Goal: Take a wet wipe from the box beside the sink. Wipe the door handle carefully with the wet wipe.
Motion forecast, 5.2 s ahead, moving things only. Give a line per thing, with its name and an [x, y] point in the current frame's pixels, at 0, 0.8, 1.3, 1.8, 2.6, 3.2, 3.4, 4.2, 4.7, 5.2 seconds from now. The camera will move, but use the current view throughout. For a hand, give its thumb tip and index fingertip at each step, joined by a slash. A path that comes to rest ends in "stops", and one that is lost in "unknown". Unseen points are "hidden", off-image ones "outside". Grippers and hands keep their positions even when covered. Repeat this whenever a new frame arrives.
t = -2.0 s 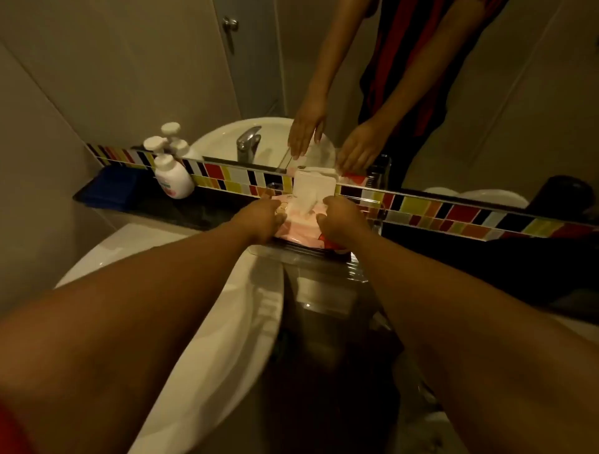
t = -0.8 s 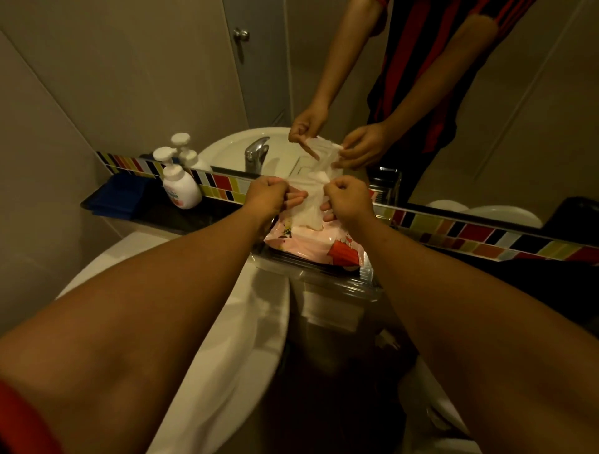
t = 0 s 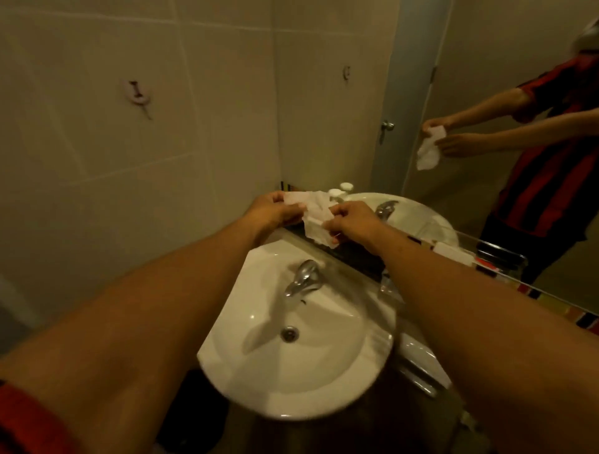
white wet wipe: [315, 215] outside outside outside outside outside outside outside outside outside
left hand: [303, 209]/[300, 202] outside outside outside outside outside outside outside stops
right hand: [324, 224]/[323, 219] outside outside outside outside outside outside outside outside outside

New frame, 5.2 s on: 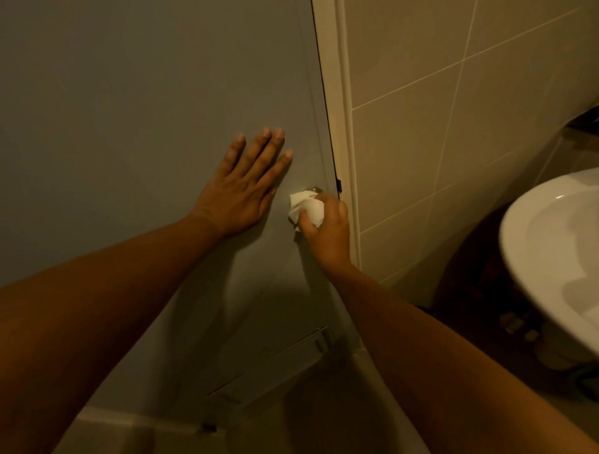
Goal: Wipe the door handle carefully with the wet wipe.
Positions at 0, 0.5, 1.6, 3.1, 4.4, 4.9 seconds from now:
white wet wipe: [306, 209] [308, 213] [313, 212] [308, 221] [333, 209] [318, 209]
left hand: [278, 186]/[289, 147] [278, 186]/[288, 147] [278, 185]/[288, 146] [279, 186]/[287, 147] [337, 222]/[318, 199] [333, 203]/[301, 215]
right hand: [299, 209]/[313, 195] [302, 227]/[303, 206] [325, 217]/[323, 197] [318, 232]/[313, 191] [335, 152]/[297, 138] [320, 151]/[288, 137]

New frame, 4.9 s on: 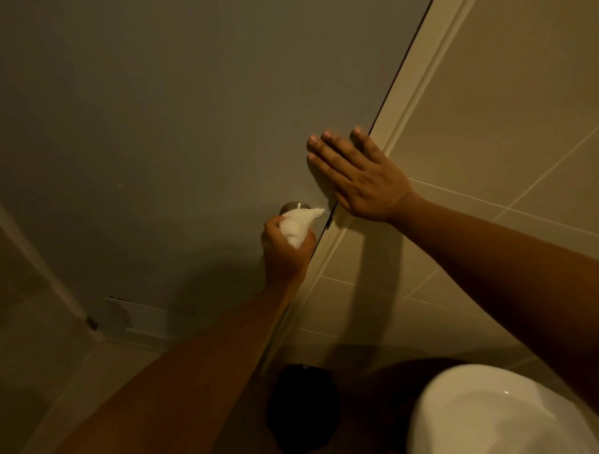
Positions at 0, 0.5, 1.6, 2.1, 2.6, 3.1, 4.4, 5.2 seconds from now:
white wet wipe: [299, 226] [304, 228] [298, 228] [301, 226] [300, 229] [295, 237] [292, 234] [295, 232]
left hand: [313, 230]/[282, 218] [313, 239]/[288, 216] [312, 228]/[295, 219] [312, 226]/[288, 219] [306, 235]/[292, 218] [280, 227]/[284, 220] [288, 238]/[288, 214] [290, 239]/[299, 215]
right hand: [331, 181]/[314, 148] [330, 182]/[314, 146] [329, 178]/[314, 146] [329, 179]/[314, 146] [328, 180]/[315, 147] [316, 212]/[305, 183] [291, 239]/[304, 219] [286, 240]/[298, 226]

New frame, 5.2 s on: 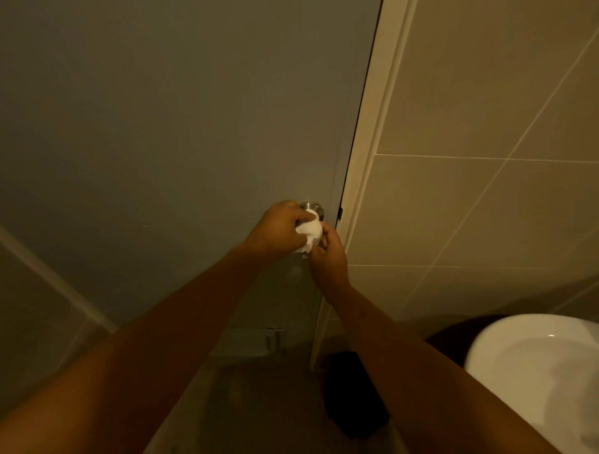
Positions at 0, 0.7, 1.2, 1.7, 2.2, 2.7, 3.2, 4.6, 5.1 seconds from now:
left hand: [307, 238]/[310, 214] [305, 242]/[296, 224] [304, 239]/[304, 214] [296, 237]/[296, 217] [301, 239]/[304, 215] [303, 243]/[298, 218] [308, 237]/[306, 213] [299, 241]/[299, 216] [299, 232]/[294, 226]
right hand: [304, 239]/[312, 224] [310, 237]/[310, 213] [307, 243]/[316, 225] [319, 243]/[324, 221] [307, 246]/[315, 219] [312, 235]/[307, 217] [310, 239]/[316, 220] [316, 240]/[319, 219] [323, 232]/[324, 228]

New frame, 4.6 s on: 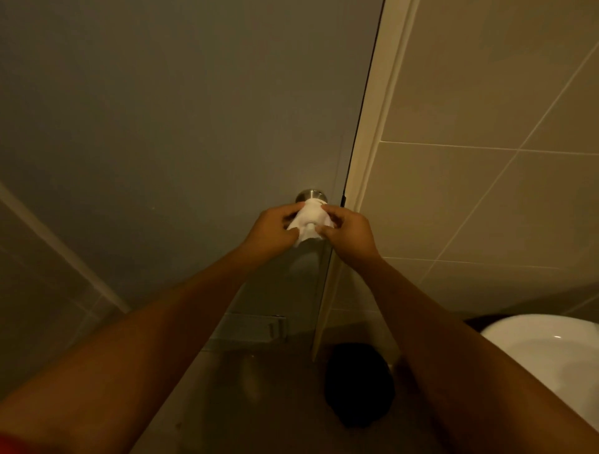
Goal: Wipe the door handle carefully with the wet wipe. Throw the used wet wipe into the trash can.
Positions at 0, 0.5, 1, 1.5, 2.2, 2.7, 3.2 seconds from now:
white wet wipe: [311, 220] [310, 226] [312, 252] [365, 268] [392, 324] [365, 363] [366, 373]
left hand: [301, 227]/[302, 203] [301, 219]/[296, 213] [303, 243]/[297, 248] [350, 259]/[342, 257] [381, 311]/[375, 306] [353, 351]/[349, 348] [349, 354]/[344, 356]
right hand: [317, 228]/[322, 207] [325, 220]/[326, 216] [334, 244]/[330, 233] [398, 262]/[395, 274] [418, 332]/[412, 342] [384, 374]/[386, 376] [375, 374]/[374, 374]

